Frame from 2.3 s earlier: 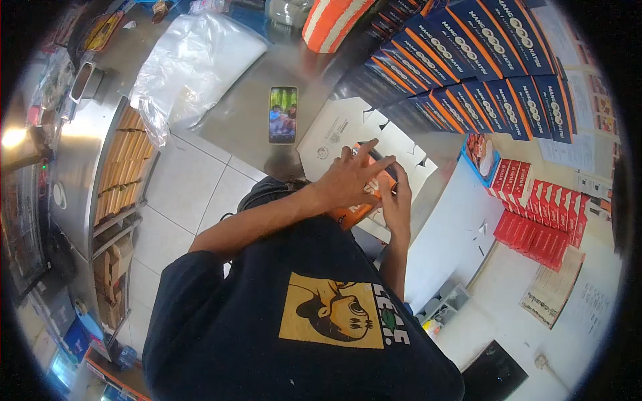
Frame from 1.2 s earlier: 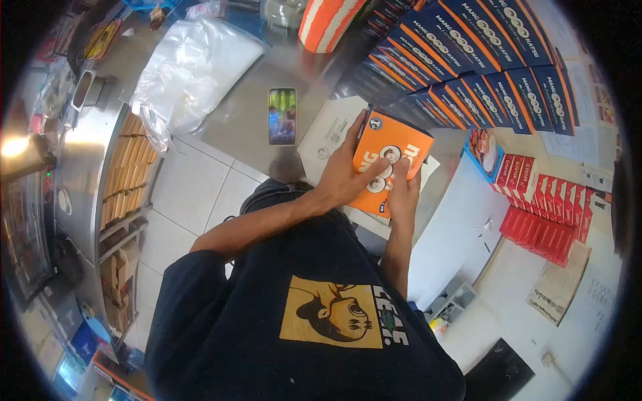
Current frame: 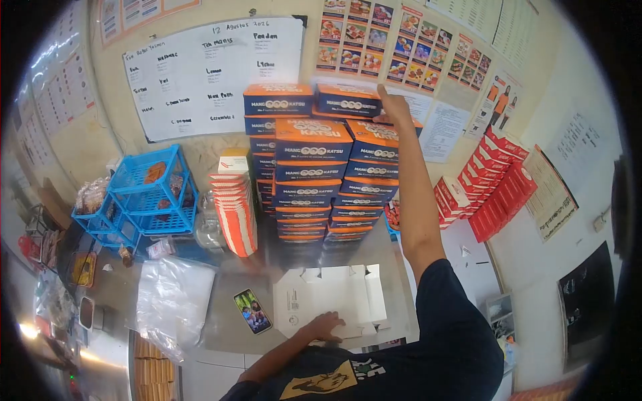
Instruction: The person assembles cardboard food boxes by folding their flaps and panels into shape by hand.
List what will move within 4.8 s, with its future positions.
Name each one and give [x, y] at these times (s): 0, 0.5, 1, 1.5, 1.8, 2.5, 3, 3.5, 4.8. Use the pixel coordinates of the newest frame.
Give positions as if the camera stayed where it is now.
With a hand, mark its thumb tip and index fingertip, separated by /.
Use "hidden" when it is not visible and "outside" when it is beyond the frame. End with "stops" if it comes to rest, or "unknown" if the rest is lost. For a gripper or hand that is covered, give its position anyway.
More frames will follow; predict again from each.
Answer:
left hand: [340, 340]/[343, 325] [340, 340]/[343, 326] [343, 324]/[342, 318] [240, 121]/[241, 111] [247, 143]/[249, 133] [264, 174]/[266, 174] [272, 189]/[269, 191] [273, 193]/[277, 188] [320, 312]/[318, 300]
right hand: [379, 83]/[383, 100] [394, 102]/[395, 104] [347, 316]/[348, 309] [362, 312]/[365, 307] [355, 319]/[358, 314] [359, 319]/[361, 314] [362, 320]/[364, 315] [363, 321]/[365, 316] [313, 347]/[289, 333]

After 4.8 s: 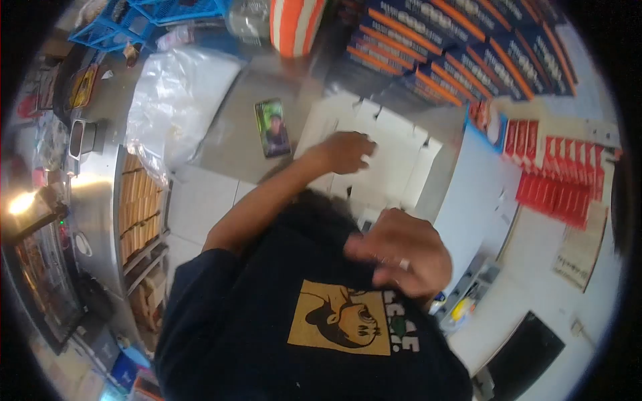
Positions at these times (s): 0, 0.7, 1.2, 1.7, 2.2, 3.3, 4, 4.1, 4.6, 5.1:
left hand: [364, 170]/[368, 153] [370, 205]/[376, 191] [384, 214]/[384, 191] [391, 215]/[391, 200] [394, 216]/[393, 198] [411, 210]/[406, 199] [421, 183]/[415, 183] [422, 188]/[416, 184] [411, 194]/[408, 191] [409, 185]/[402, 179]
right hand: [369, 275]/[347, 245] [425, 214]/[425, 196] [403, 220]/[409, 206] [406, 220]/[409, 207] [413, 211]/[412, 206] [438, 196]/[438, 195] [431, 199]/[437, 186] [427, 194]/[433, 187] [433, 190]/[436, 190] [428, 195]/[429, 194]

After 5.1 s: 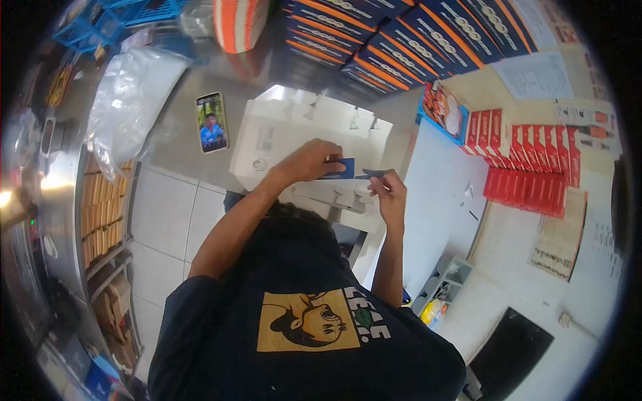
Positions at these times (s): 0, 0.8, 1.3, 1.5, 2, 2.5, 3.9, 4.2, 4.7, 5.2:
orange and navy cardboard food box: [311, 138] [297, 156] [287, 148] [276, 137] [283, 140] [306, 135] [287, 145] [295, 145] [308, 143] [296, 145]
left hand: [343, 168]/[336, 163] [319, 185]/[313, 170] [289, 158]/[288, 151] [279, 153]/[285, 144] [266, 168]/[279, 162] [272, 179]/[265, 150] [325, 133]/[321, 122] [325, 166]/[327, 153] [321, 164]/[319, 164] [316, 158]/[311, 159]
right hand: [368, 180]/[370, 179] [330, 191]/[336, 189] [316, 171]/[333, 180] [309, 175]/[321, 185] [291, 183]/[304, 192] [349, 145]/[351, 159] [319, 147]/[328, 132] [328, 132]/[336, 142] [332, 153]/[327, 165] [319, 161]/[319, 171]

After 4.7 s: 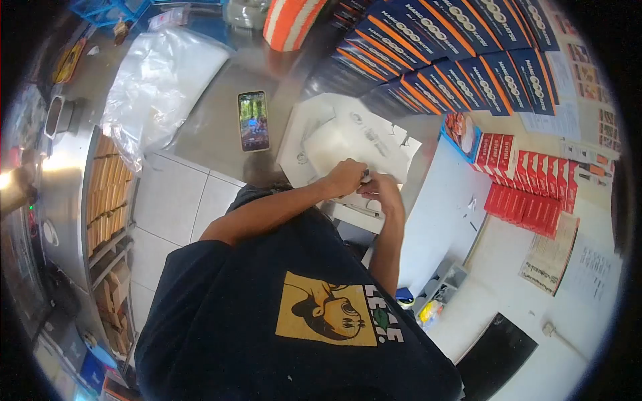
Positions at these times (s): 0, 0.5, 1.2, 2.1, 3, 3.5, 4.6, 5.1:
orange and navy cardboard food box: [351, 155] [338, 155] [322, 155] [352, 155] [361, 142] [358, 143] [334, 184] [329, 190]
left hand: [362, 177]/[359, 176] [356, 170]/[351, 169] [344, 121]/[328, 113] [335, 151]/[329, 131] [334, 145]/[316, 119] [333, 130]/[311, 103] [350, 206]/[365, 158] [350, 192]/[351, 154]
right hand: [373, 168]/[365, 177] [358, 173]/[357, 182] [354, 128]/[359, 128] [376, 167]/[375, 160] [379, 167]/[387, 154] [386, 168]/[394, 155] [366, 178]/[367, 159] [362, 174]/[359, 156]

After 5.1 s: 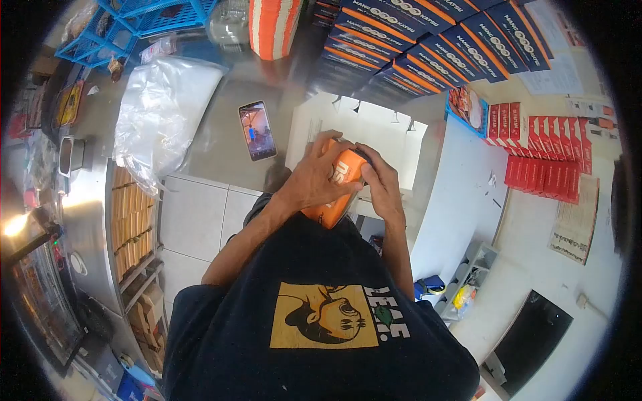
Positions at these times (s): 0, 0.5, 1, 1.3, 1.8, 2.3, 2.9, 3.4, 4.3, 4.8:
orange and navy cardboard food box: [336, 185] [341, 183] [346, 169] [362, 172] hidden hidden outside stops
orange and navy cardboard food box: [359, 140] [359, 140] [359, 140] [359, 140] [359, 140] [359, 140] [359, 140] [341, 146] [339, 151] [335, 152]
left hand: [356, 183]/[351, 146] [356, 187]/[360, 148] [347, 151]/[314, 119] [374, 156]/[365, 110] [353, 207]/[367, 181] [350, 198]/[357, 185] [365, 201]/[373, 186] [366, 202]/[371, 186] [381, 170]/[372, 166] [371, 163]/[364, 160]
right hand: [364, 164]/[360, 147] [362, 155]/[360, 146] [354, 157]/[370, 144] [393, 150]/[398, 135] [602, 114]/[589, 97] unknown

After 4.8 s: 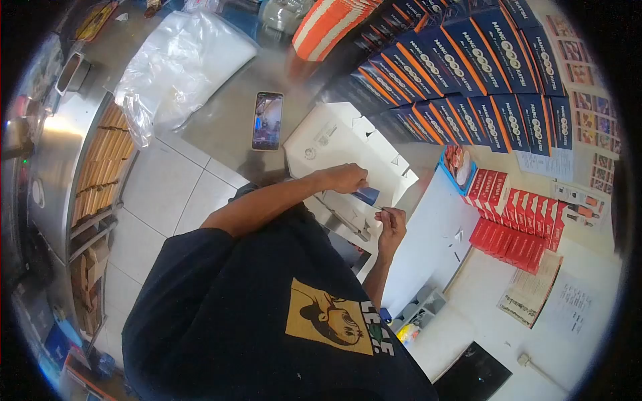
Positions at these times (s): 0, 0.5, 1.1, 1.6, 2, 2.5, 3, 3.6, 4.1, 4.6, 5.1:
orange and navy cardboard food box: [348, 167] [345, 165] [352, 174] [384, 177] [403, 188] [403, 181] [392, 186] [371, 173] [371, 173] [366, 170] [351, 166]
left hand: [365, 187]/[359, 183] [381, 202]/[373, 196] [361, 175]/[361, 173] [373, 195]/[384, 180] [368, 203]/[396, 190] [365, 203]/[384, 194] [357, 222]/[354, 191] [338, 192]/[332, 169] [338, 195]/[338, 177] [384, 182]/[371, 158] [370, 160]/[363, 155]
right hand: [385, 210]/[386, 209] [373, 204]/[380, 202] [387, 203]/[388, 214] [389, 212]/[390, 222] [382, 211]/[381, 220] [376, 213]/[377, 219] [407, 191]/[417, 205] [377, 195]/[381, 199] [362, 197]/[376, 190] [378, 198]/[383, 194] [383, 206]/[375, 197]

